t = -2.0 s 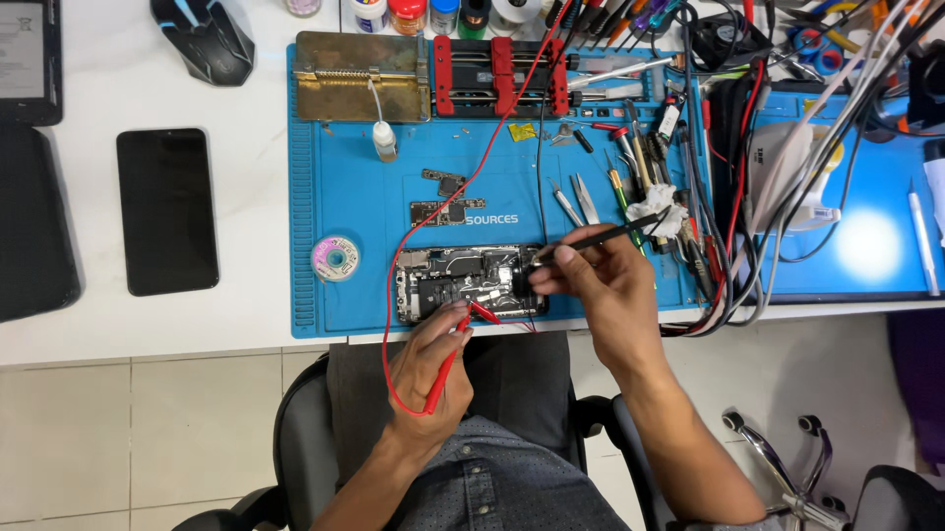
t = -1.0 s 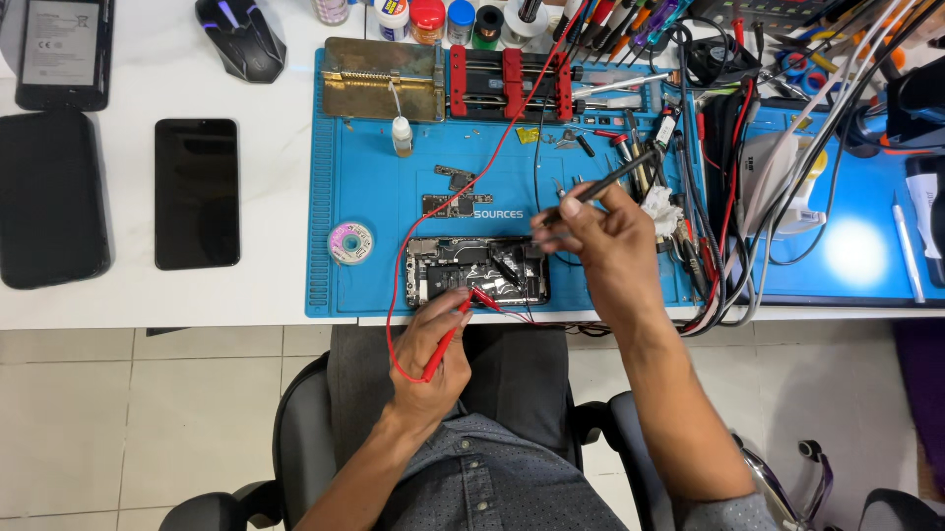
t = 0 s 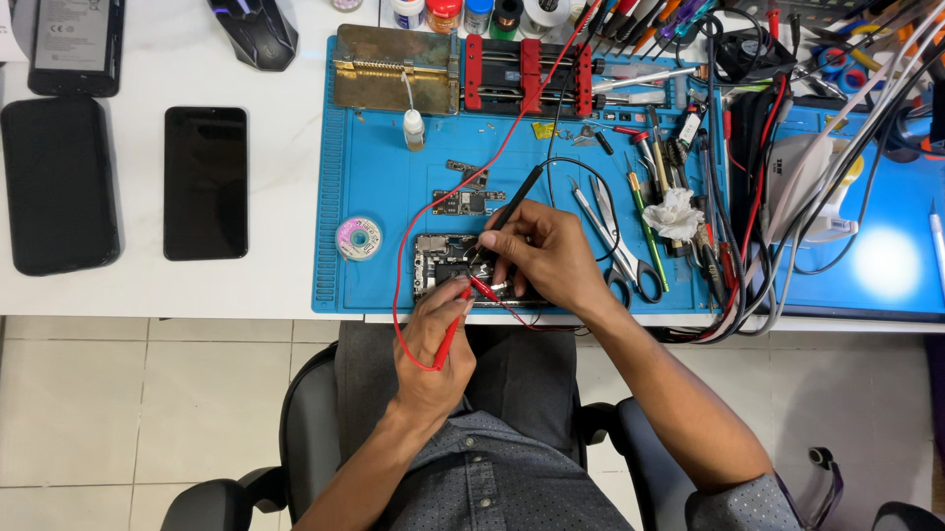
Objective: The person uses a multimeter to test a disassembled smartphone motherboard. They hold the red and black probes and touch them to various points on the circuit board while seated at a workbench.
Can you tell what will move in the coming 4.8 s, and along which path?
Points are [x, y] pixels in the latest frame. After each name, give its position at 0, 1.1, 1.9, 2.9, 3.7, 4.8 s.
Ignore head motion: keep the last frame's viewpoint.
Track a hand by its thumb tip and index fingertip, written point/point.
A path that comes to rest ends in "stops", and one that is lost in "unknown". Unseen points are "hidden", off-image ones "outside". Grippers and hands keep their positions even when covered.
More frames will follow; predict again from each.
red test probe: [449, 335] [445, 333] [448, 332] [450, 331] [447, 332] [472, 333]
black test probe: [512, 205] [514, 205] [514, 204] [516, 210] [551, 254] [629, 289]
left hand: [466, 306]/[467, 306] [463, 302]/[464, 304] [462, 302]/[465, 306] [460, 304]/[465, 299] [466, 299]/[466, 304] [531, 321]/[537, 308]
right hand: [484, 239]/[487, 232] [485, 239]/[486, 234] [486, 240]/[487, 235] [484, 240]/[488, 243] [535, 277]/[538, 263] [604, 286]/[570, 289]

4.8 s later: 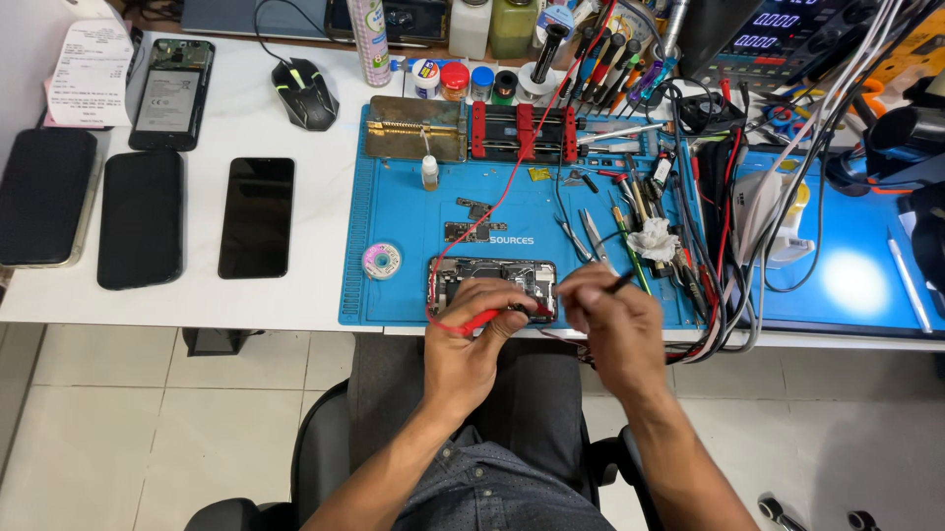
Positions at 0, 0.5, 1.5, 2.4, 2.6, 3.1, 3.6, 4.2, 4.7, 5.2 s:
red test probe: [478, 320] [484, 323] [487, 336] [455, 342] stops
black test probe: [611, 288] [614, 327] [601, 306] [510, 237] stops
left hand: [527, 308]/[532, 299] [527, 309]/[533, 312] [525, 316]/[522, 294] [464, 309]/[476, 303] stops
right hand: [590, 285]/[562, 291] [597, 321]/[572, 318] [563, 299]/[554, 289] [478, 265]/[487, 256] stops

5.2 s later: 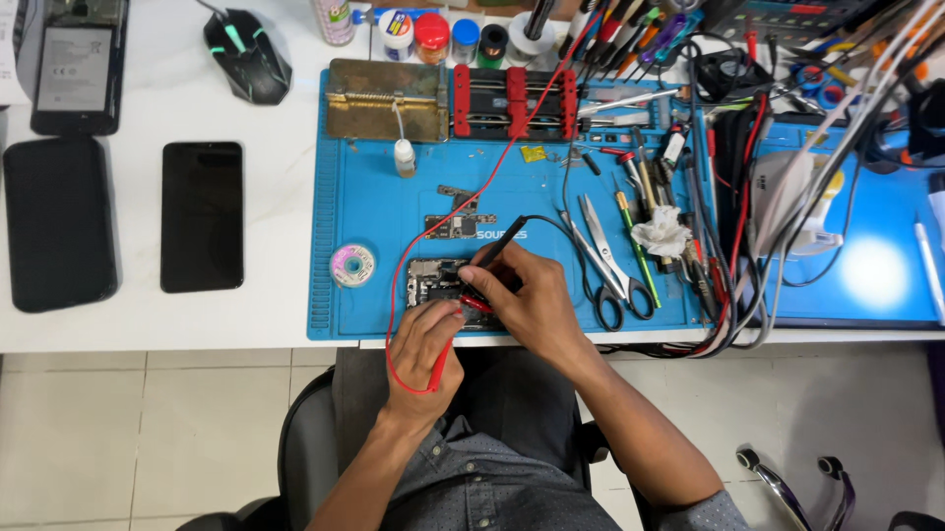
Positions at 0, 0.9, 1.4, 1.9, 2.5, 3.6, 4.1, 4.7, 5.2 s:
red test probe: [442, 360] [439, 354] [440, 357] [442, 357] [445, 360] [444, 352] [441, 352] [444, 347] [441, 338]

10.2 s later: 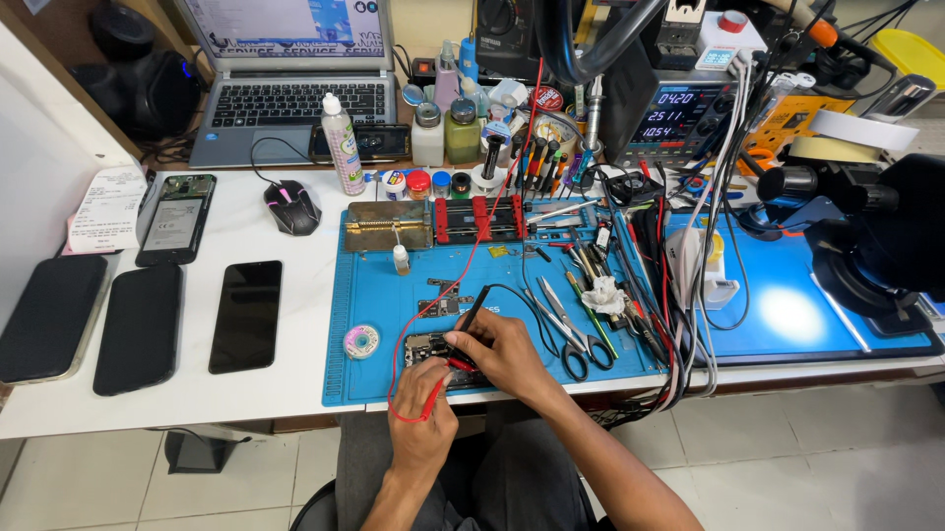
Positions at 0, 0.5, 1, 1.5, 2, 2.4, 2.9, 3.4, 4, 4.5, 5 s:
red test probe: [433, 398] [433, 398] [434, 399] [435, 399] [434, 398] [434, 397] [437, 399] [437, 407] [438, 408] [436, 406] [441, 419]

